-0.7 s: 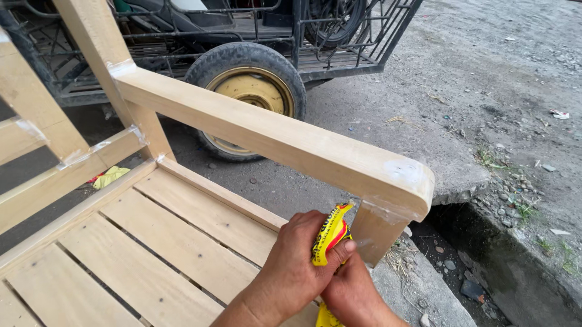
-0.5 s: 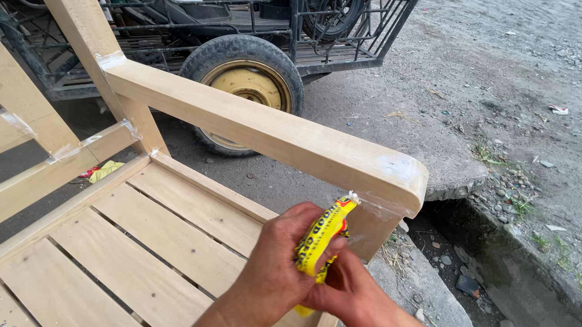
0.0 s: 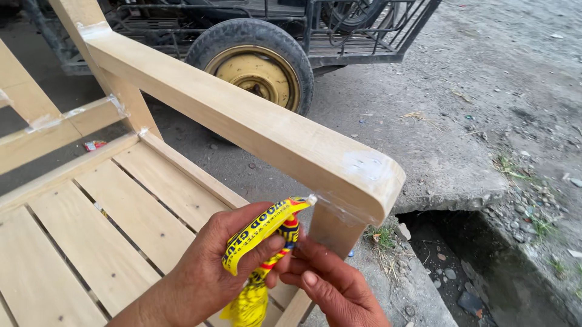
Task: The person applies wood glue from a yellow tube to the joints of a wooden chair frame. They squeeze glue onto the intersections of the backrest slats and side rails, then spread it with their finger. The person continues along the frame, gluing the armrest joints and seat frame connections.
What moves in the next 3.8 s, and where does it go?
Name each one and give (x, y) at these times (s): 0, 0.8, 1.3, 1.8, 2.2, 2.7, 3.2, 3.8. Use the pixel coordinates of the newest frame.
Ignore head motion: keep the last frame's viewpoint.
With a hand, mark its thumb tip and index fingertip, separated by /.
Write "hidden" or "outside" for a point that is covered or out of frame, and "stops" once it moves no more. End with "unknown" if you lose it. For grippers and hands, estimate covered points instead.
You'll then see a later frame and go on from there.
yellow wood glue tube: (261, 243) (468, 291) (491, 311) outside outside outside outside outside
left hand: (278, 243)/(288, 226) (498, 280)/(482, 273) (522, 299)/(494, 285) outside/(446, 324) outside outside outside outside
right hand: (309, 276)/(293, 241) (507, 275)/(464, 246) (540, 294)/(502, 273) (475, 318)/(447, 306) outside outside outside outside

